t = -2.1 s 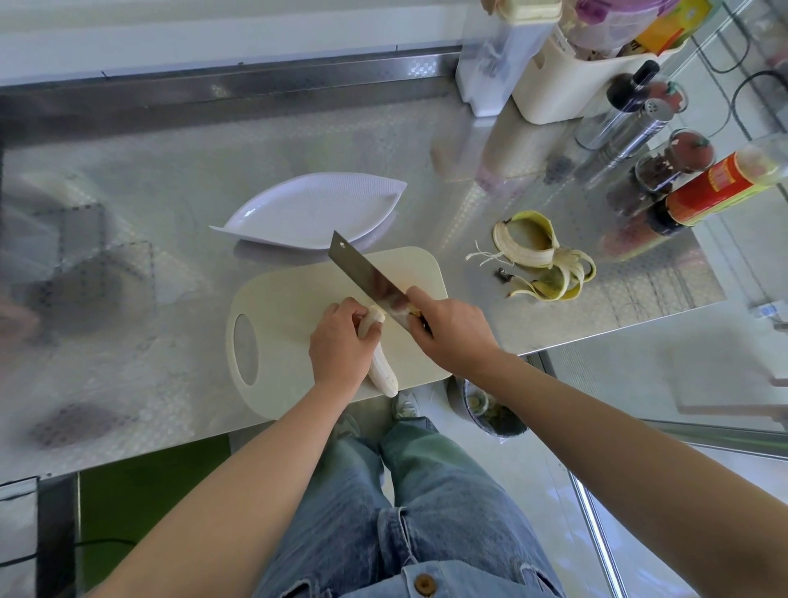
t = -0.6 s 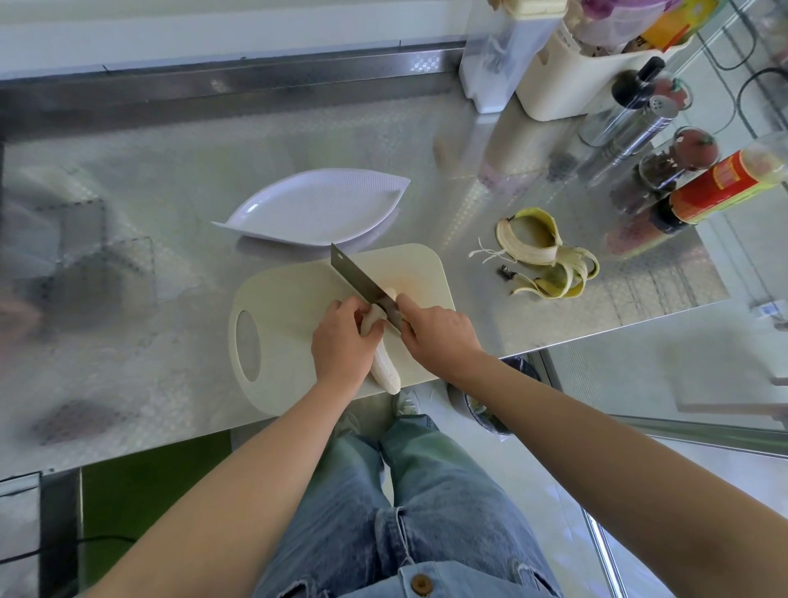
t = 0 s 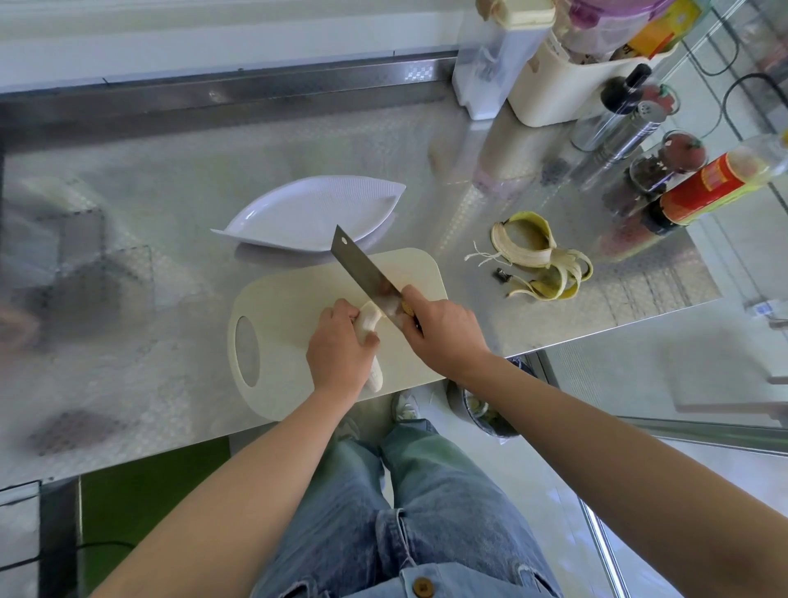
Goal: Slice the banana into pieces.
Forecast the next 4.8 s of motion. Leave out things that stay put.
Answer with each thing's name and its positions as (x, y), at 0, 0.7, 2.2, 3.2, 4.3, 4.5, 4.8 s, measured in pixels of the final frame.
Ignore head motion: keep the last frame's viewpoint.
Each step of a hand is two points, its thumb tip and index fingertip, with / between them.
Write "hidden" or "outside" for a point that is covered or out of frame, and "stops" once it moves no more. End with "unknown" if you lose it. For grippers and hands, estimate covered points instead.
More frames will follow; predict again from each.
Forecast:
right hand: (402, 311)/(409, 302) (401, 318)/(400, 307) (402, 317)/(408, 312) (401, 315)/(407, 310) (402, 318)/(404, 309) (401, 320)/(400, 310) (398, 325)/(399, 316)

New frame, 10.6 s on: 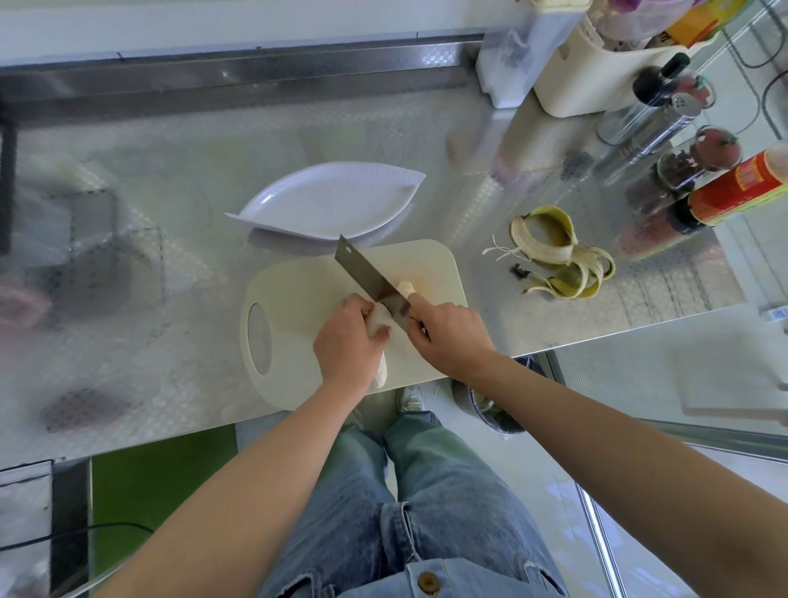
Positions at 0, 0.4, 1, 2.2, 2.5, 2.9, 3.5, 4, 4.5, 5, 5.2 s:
right hand: (411, 315)/(416, 309) (413, 310)/(422, 310) (411, 306)/(420, 306) (410, 310)/(416, 303) (408, 315)/(417, 316) (407, 315)/(417, 314) (418, 308)/(433, 311) (417, 310)/(430, 314) (419, 309)/(430, 310) (414, 311)/(425, 316) (411, 315)/(420, 317)

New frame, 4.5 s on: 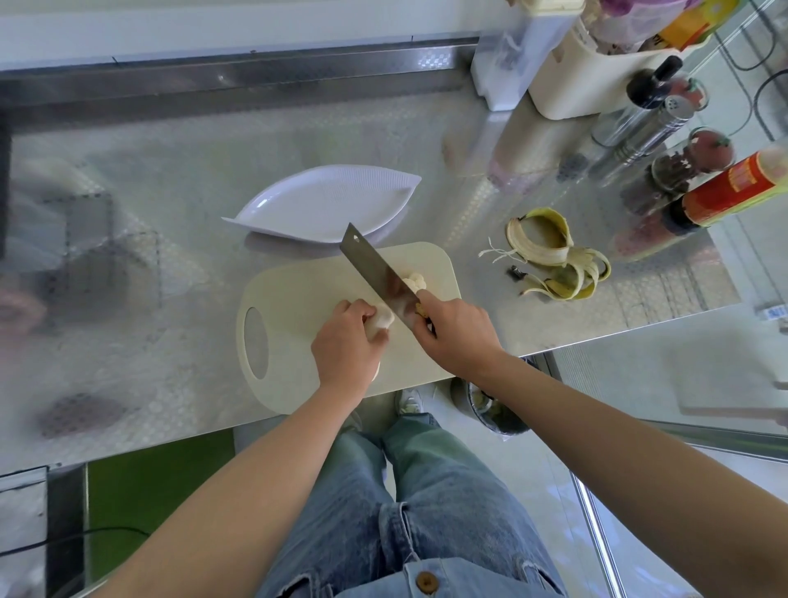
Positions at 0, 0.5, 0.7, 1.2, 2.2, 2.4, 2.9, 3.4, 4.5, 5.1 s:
kitchen knife: (387, 281) (383, 289) (381, 293) (384, 284) (383, 287) (385, 294) (381, 286) (377, 295) (381, 280) (373, 292)
right hand: (416, 311)/(426, 313) (410, 313)/(422, 319) (407, 317)/(416, 320) (411, 311)/(424, 315) (412, 314)/(425, 316) (412, 320)/(423, 324) (412, 312)/(422, 311) (403, 317)/(412, 321) (411, 311)/(423, 313) (405, 316)/(413, 315)

